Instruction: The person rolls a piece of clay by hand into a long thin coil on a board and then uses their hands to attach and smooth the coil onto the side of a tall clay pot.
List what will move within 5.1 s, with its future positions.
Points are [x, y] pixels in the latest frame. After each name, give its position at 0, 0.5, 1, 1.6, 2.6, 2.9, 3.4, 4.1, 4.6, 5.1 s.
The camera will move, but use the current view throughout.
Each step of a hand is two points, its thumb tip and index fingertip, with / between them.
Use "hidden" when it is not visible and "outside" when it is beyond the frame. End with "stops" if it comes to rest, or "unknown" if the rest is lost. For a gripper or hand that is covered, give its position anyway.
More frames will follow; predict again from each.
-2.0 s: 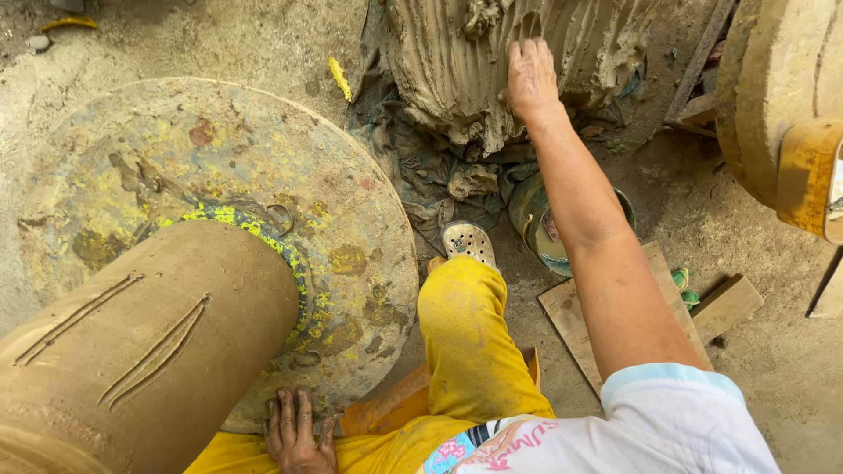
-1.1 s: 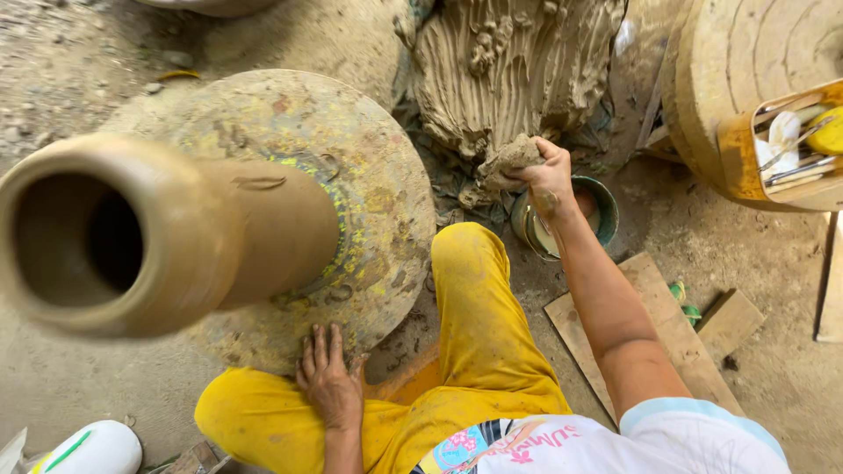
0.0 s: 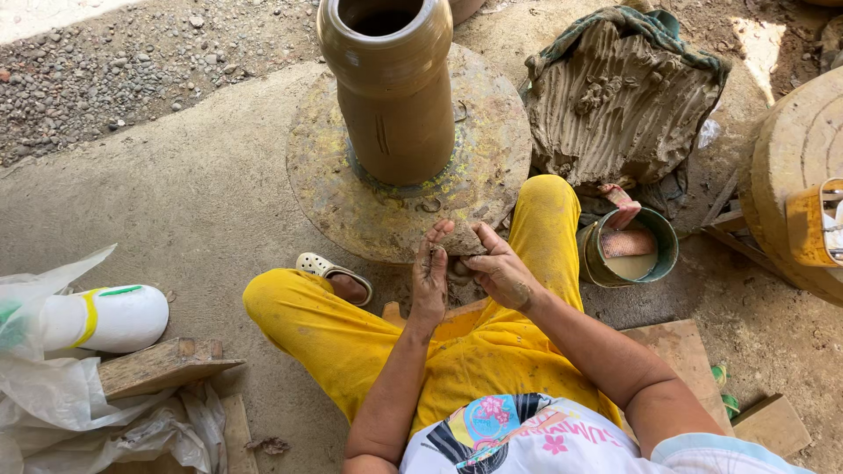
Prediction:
piece of brown clay: [460, 240] [429, 229] [432, 240] [413, 251] [449, 271] [439, 260] [448, 259] [453, 260] [460, 249] [463, 248]
left hand: [442, 245]/[447, 221] [415, 242]/[408, 225] [417, 246]/[412, 228] [396, 251]/[393, 234] [455, 275]/[437, 254] [437, 249]/[417, 231] [459, 276]/[422, 223] [460, 289]/[437, 230] [454, 273]/[451, 244] [463, 251]/[458, 227]
right hand: [467, 259]/[457, 230] [459, 251]/[444, 241] [455, 277]/[448, 264] [519, 323]/[515, 313] [451, 286]/[446, 254] [445, 279]/[440, 245] [457, 284]/[444, 220] [465, 286]/[453, 233] [478, 260]/[465, 244] [486, 250]/[479, 230]

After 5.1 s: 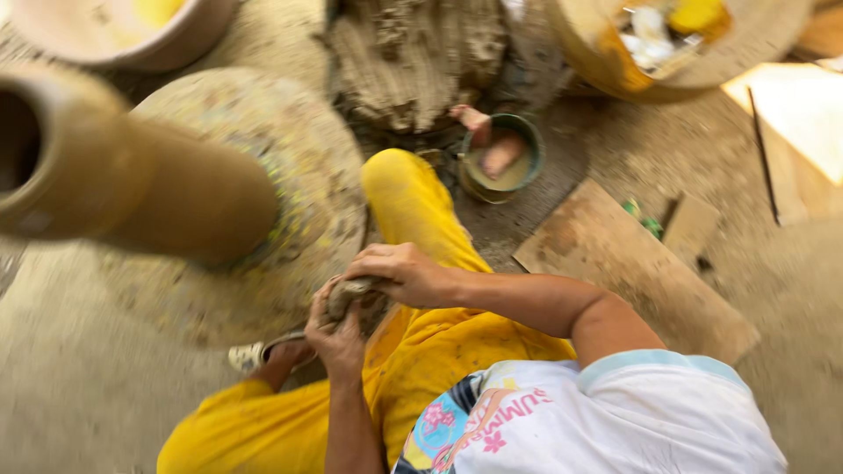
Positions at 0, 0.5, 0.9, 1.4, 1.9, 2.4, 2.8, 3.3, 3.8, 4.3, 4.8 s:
piece of brown clay: [350, 296] [376, 216] [369, 199] [357, 201] [348, 225] [269, 282] [289, 295] [269, 323] [297, 323] [404, 260] [421, 233]
large rectangular wooden board: [635, 274] [635, 274] [635, 274] [673, 233] [692, 216] [662, 71] [616, 71] [618, 69] [508, 196] [479, 195] [504, 196]
left hand: [358, 294]/[339, 276] [370, 194]/[330, 172] [352, 183]/[348, 160] [341, 183]/[334, 169] [287, 225]/[334, 184] [246, 273]/[239, 241] [262, 281]/[257, 261] [239, 310]/[235, 293] [287, 305]/[277, 297] [384, 248]/[385, 237] [396, 228]/[394, 208]
right hand: [371, 286]/[347, 277] [492, 205]/[450, 167] [554, 226]/[549, 207] [552, 238]/[543, 225] [604, 189]/[615, 177] [703, 123]/[713, 112] [716, 105]/[718, 93] [696, 93]/[694, 85] [667, 108]/[666, 104] [625, 119]/[638, 103] [642, 111]/[665, 81]

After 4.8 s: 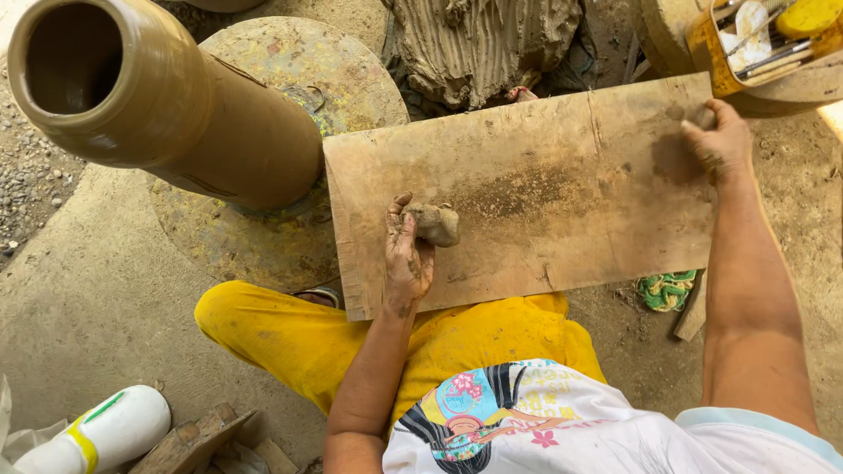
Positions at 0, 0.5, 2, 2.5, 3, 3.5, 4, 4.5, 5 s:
piece of brown clay: [433, 224] [448, 245] [409, 268] [395, 252] [420, 259] [428, 280] [394, 266] [398, 270] [380, 277]
left hand: [409, 215]/[409, 194] [409, 248]/[428, 211] [410, 239]/[393, 205] [436, 261]/[398, 216] [461, 257]/[381, 210] [454, 287]/[392, 231] [375, 269]/[352, 226] [360, 265]/[355, 241] [422, 274]/[397, 226]
right hand: [685, 126]/[715, 97] [470, 220]/[455, 213] [443, 276]/[424, 262] [451, 265]/[438, 249] [425, 249]/[421, 232] [422, 266]/[414, 250] [424, 278]/[410, 244] [426, 288]/[416, 257] [420, 276]/[432, 191]

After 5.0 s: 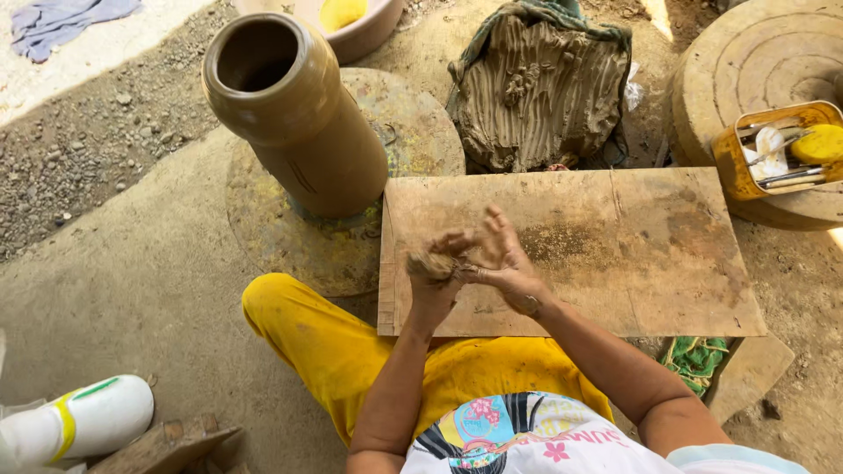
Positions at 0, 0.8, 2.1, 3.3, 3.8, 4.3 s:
piece of brown clay: [435, 266] [467, 274] [480, 284] [497, 257] [474, 253] [487, 271]
left hand: [475, 265]/[458, 224] [498, 318]/[470, 234] [531, 316]/[497, 228] [510, 283]/[495, 247] [520, 296]/[441, 201] [531, 295]/[499, 222]
right hand: [470, 270]/[489, 205] [483, 298]/[475, 289] [505, 309]/[482, 297] [521, 248]/[508, 221] [501, 275]/[480, 263] [493, 282]/[480, 270]

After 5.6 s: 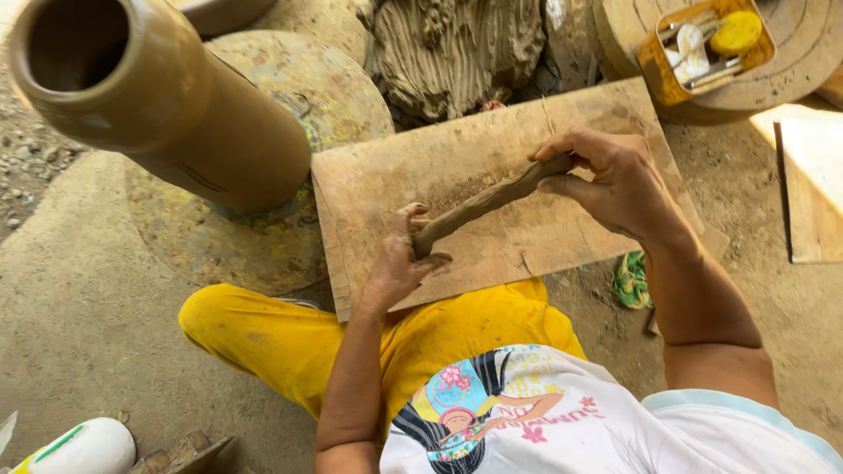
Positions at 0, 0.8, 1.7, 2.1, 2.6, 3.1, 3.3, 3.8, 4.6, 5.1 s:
piece of brown clay: [487, 201] [479, 212] [466, 187] [480, 209] [476, 222] [459, 189] [475, 220] [469, 212] [475, 222] [458, 185]
left hand: [450, 257]/[421, 203] [389, 242]/[356, 210] [380, 244]/[355, 218] [378, 245]/[365, 218] [366, 246]/[356, 223] stops
right hand: [545, 187]/[541, 156] [486, 194]/[492, 154] [416, 179]/[414, 140] [406, 232]/[407, 187] [405, 280]/[403, 229] [358, 195]/[367, 151] [384, 272]/[383, 225] [379, 263]/[376, 214] [436, 267]/[437, 219] [418, 183]/[430, 142]

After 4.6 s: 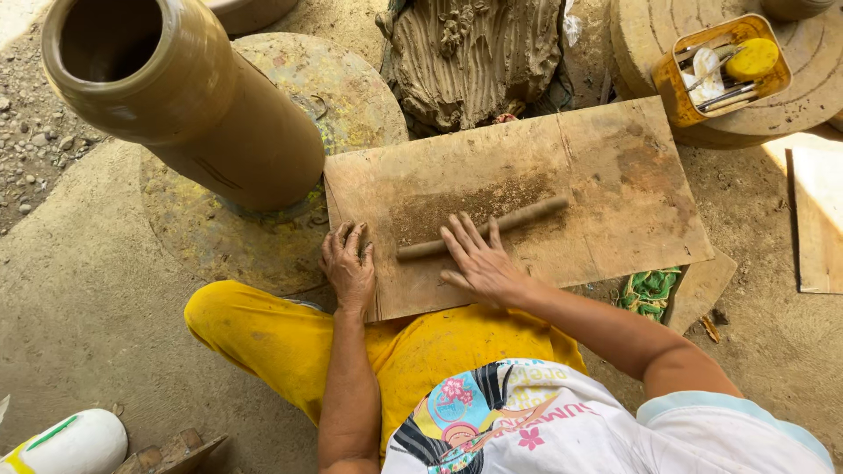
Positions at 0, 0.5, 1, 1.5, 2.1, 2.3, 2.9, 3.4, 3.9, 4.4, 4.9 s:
piece of brown clay: [483, 229] [468, 191] [479, 205] [490, 240] [487, 216] [492, 234] [485, 215] [485, 206] [498, 198] [497, 204] [495, 184]
left hand: [374, 248]/[361, 227] [370, 244]/[358, 223] [374, 244]/[363, 223] [372, 243]/[361, 223] [373, 242]/[361, 223] [371, 241]/[359, 222] [371, 240]/[359, 223] [372, 238]/[360, 224] [463, 254]/[426, 203] [453, 272]/[422, 221] [472, 188]/[443, 148]
right hand: [442, 272]/[446, 225] [428, 188]/[442, 147] [461, 190]/[470, 151] [501, 269]/[514, 224] [506, 218]/[531, 179] [530, 257]/[547, 218] [544, 218]/[569, 186] [542, 159]/[565, 130] [538, 209]/[555, 170] [535, 235]/[550, 192] [499, 158]/[512, 123]

